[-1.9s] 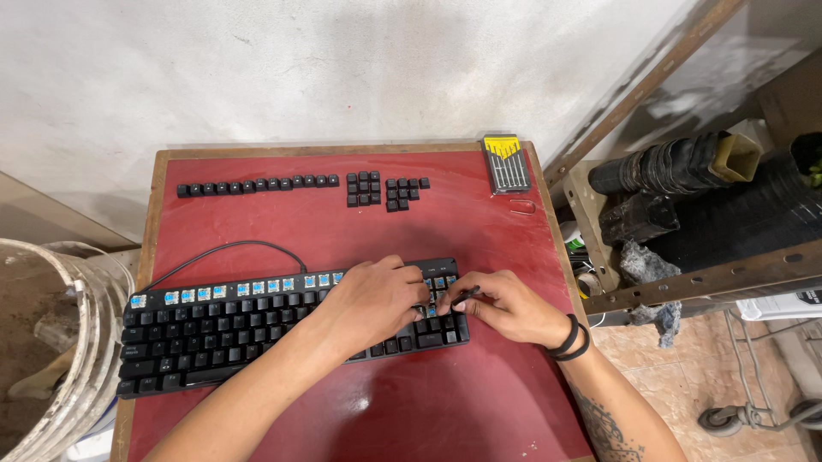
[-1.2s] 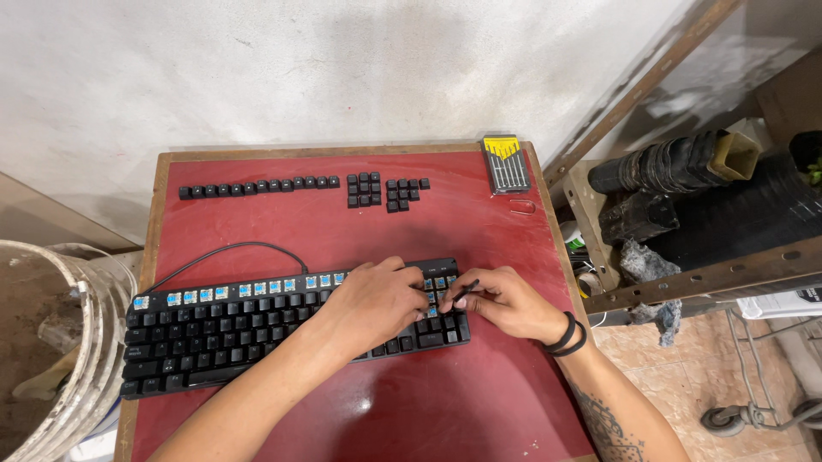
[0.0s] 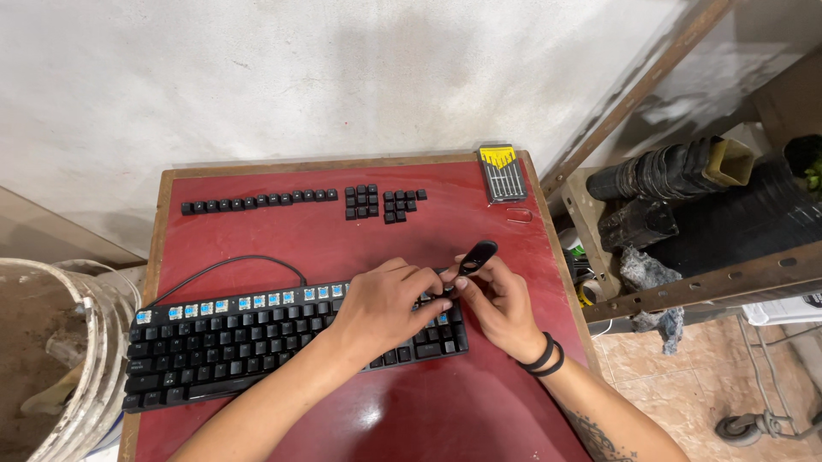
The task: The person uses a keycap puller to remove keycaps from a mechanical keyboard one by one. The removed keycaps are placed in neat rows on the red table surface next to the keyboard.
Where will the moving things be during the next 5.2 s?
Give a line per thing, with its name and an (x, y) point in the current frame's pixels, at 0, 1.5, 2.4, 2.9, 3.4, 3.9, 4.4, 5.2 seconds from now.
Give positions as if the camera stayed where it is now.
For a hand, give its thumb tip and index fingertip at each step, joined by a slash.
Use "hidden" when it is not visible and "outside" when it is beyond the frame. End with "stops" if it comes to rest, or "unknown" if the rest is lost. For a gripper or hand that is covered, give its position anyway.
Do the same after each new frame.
black keycap puller: (475, 259) (494, 242) (494, 242) (496, 242) (494, 240) (491, 242) (494, 238) (465, 269)
small black keycap: (448, 291) (406, 240) (417, 221) (413, 214) stops
left hand: (445, 303)/(434, 294) (399, 246)/(400, 247) (413, 228)/(408, 219) (409, 221)/(404, 212) (383, 229)/(375, 225) (384, 221)/(376, 224) (381, 224)/(374, 228) (404, 373)/(405, 330)
right hand: (459, 280)/(457, 260) (479, 262)/(477, 241) (479, 262)/(476, 242) (481, 262)/(478, 243) (480, 258)/(473, 242) (479, 260)/(473, 243) (480, 258)/(475, 242) (455, 293)/(455, 269)

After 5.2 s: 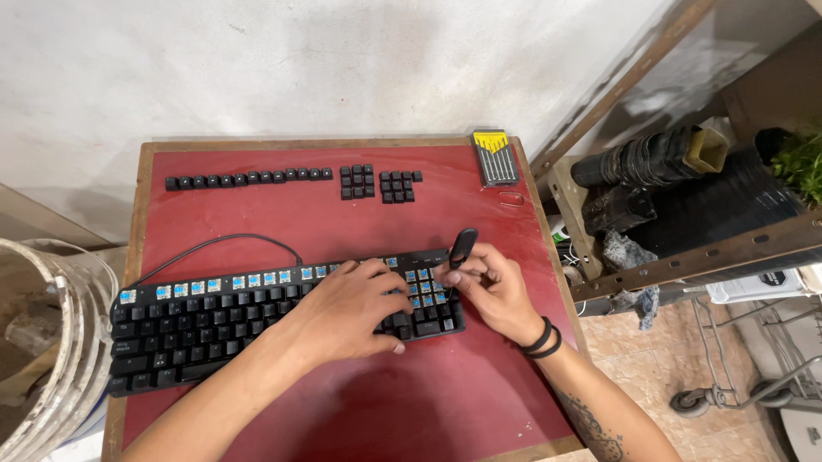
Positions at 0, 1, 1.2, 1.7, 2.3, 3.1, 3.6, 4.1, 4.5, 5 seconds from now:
black keycap puller: (462, 248) (437, 303) (464, 281) (468, 253) (452, 228) (470, 221) (467, 219) (481, 212) stops
small black keycap: hidden hidden hidden (429, 292) (417, 270) (440, 266) (402, 240) (368, 218) (370, 215) (378, 207)
left hand: (401, 350)/(401, 308) (382, 353)/(394, 321) (387, 350)/(396, 326) (402, 347)/(408, 326) (403, 349)/(409, 326) (435, 273)/(434, 257) (436, 251)/(423, 256) (356, 220)/(347, 229) (364, 214)/(348, 218) (368, 206)/(354, 212)
right hand: (452, 272)/(452, 248) (425, 308)/(418, 302) (445, 294)/(438, 288) (454, 273)/(453, 264) (439, 251)/(438, 244) (456, 244)/(459, 228) (452, 239)/(453, 223) (468, 231)/(468, 217) stops

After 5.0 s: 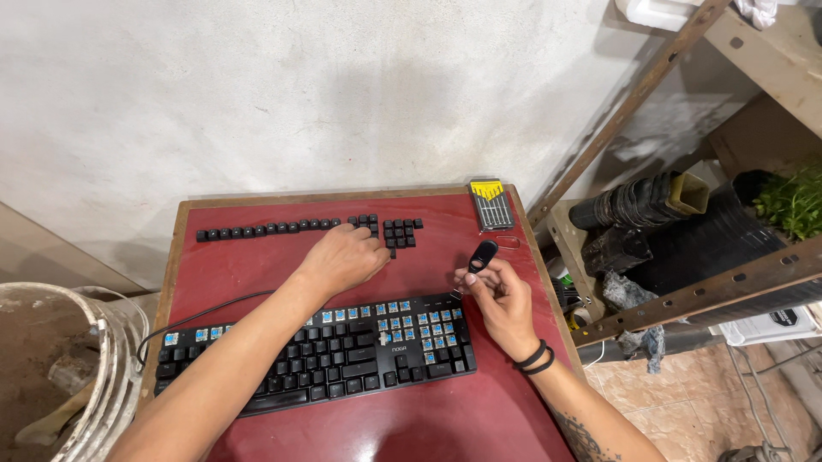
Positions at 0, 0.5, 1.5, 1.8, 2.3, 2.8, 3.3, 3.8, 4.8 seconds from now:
black keycap puller: (482, 257) (470, 266) (454, 335) (456, 340) (464, 333) (486, 303) (474, 299) (482, 290) (501, 278)
left hand: (383, 254)/(371, 259) (394, 259)/(380, 257) (416, 390)/(416, 349) (416, 387)/(420, 347) (416, 386)/(421, 346) (427, 377)/(428, 339) (450, 350)/(446, 333) (454, 338)/(445, 325) (402, 259)/(395, 258)
right hand: (471, 276)/(472, 263) (463, 286)/(462, 272) (446, 345)/(439, 341) (447, 346)/(439, 340) (451, 344)/(443, 338) (472, 321)/(465, 309) (465, 319)/(463, 301) (469, 308)/(466, 288) (488, 298)/(486, 279)

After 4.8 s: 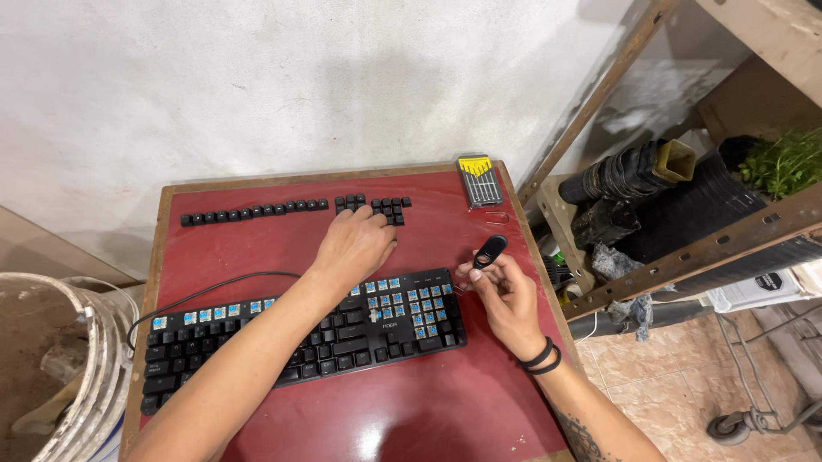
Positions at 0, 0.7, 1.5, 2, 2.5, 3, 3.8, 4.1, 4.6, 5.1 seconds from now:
black keycap puller: (489, 253) (493, 254) (456, 303) (472, 297) (473, 274) (477, 263) (499, 251) (492, 255) stops
small black keycap: hidden hidden hidden (445, 320) (447, 301) (453, 300) (420, 274) (397, 250) hidden hidden
left hand: (391, 238)/(384, 238) (391, 241)/(384, 233) (422, 332)/(418, 329) (420, 334)/(416, 331) (439, 328)/(438, 314) (451, 311)/(453, 297) (418, 274)/(416, 268) (393, 255)/(391, 246) (401, 238)/(393, 235) (398, 236)/(393, 231)
right hand: (477, 274)/(474, 255) (481, 274)/(478, 256) (448, 318)/(443, 311) (455, 313)/(446, 307) (462, 294)/(455, 274) (466, 284)/(461, 261) (486, 272)/(484, 250) (482, 275)/(480, 254) stops

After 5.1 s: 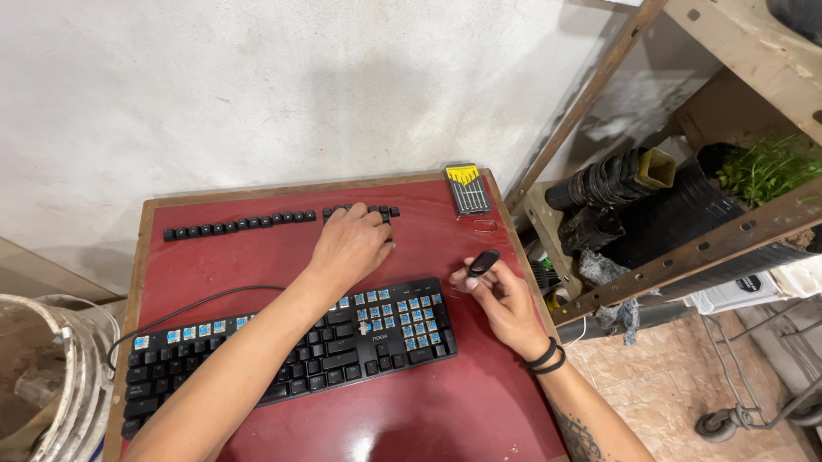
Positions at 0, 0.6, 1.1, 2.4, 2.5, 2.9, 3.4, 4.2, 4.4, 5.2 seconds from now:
black keycap puller: (482, 264) (467, 287) (457, 306) (490, 287) (487, 289) (483, 307) (479, 305) (502, 282) stops
long black keycap: (442, 316) (442, 316) (442, 317) (453, 290) (451, 294) (453, 301) (455, 309) (474, 285) stops
blue and white key switch: hidden hidden hidden (449, 299) (446, 301) (444, 312) (444, 319) (435, 309) (437, 311) hidden
left hand: (389, 244)/(383, 238) (434, 313)/(439, 303) (434, 320)/(429, 311) (448, 301)/(441, 281) (447, 302)/(442, 282) (449, 305)/(441, 300) (442, 311)/(447, 308) (429, 306)/(437, 302) (440, 310)/(438, 305) (453, 326)/(439, 310)
right hand: (474, 279)/(468, 259) (467, 298)/(467, 291) (442, 338)/(460, 316) (460, 301)/(468, 282) (456, 304)/(461, 279) (454, 318)/(448, 292) (446, 328)/(450, 305) (471, 297)/(475, 276) stops

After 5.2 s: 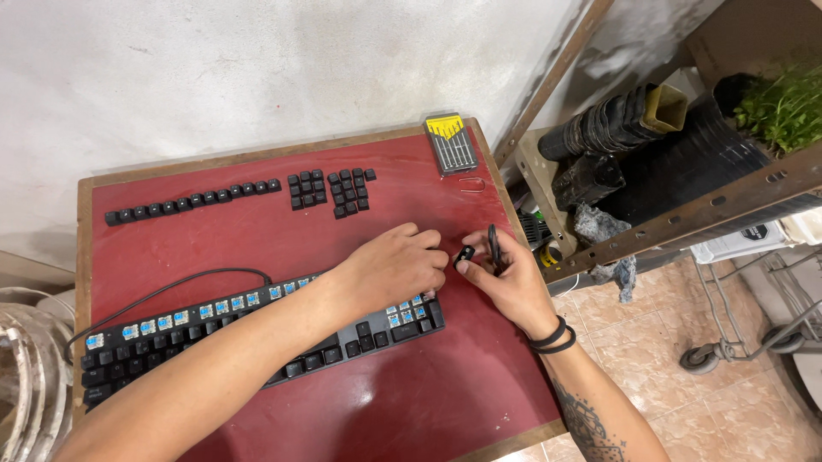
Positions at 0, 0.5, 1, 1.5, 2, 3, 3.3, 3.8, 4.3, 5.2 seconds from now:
black keycap puller: (493, 249) (496, 247) (493, 249) (480, 252) (460, 266) (399, 189) (398, 192) (395, 187) (396, 188) (440, 225)
long black keycap: (464, 255) (466, 253) (463, 254) (449, 268) (428, 274) (375, 196) (374, 195) stops
left hand: (442, 296)/(426, 280) (438, 293)/(420, 280) (438, 263)/(408, 269) (426, 301)/(437, 242) (427, 283)/(414, 267) (391, 311)/(386, 276) (392, 313)/(386, 277) (391, 315)/(385, 279) (389, 317)/(384, 281) (361, 262)/(338, 229)
right hand: (459, 265)/(465, 242) (460, 264)/(466, 241) (459, 263)/(465, 241) (445, 282)/(459, 238) (425, 288)/(427, 256) (392, 207)/(396, 186) (393, 206)/(394, 189) (390, 201)/(391, 186) (388, 203)/(390, 187) (424, 236)/(427, 227)

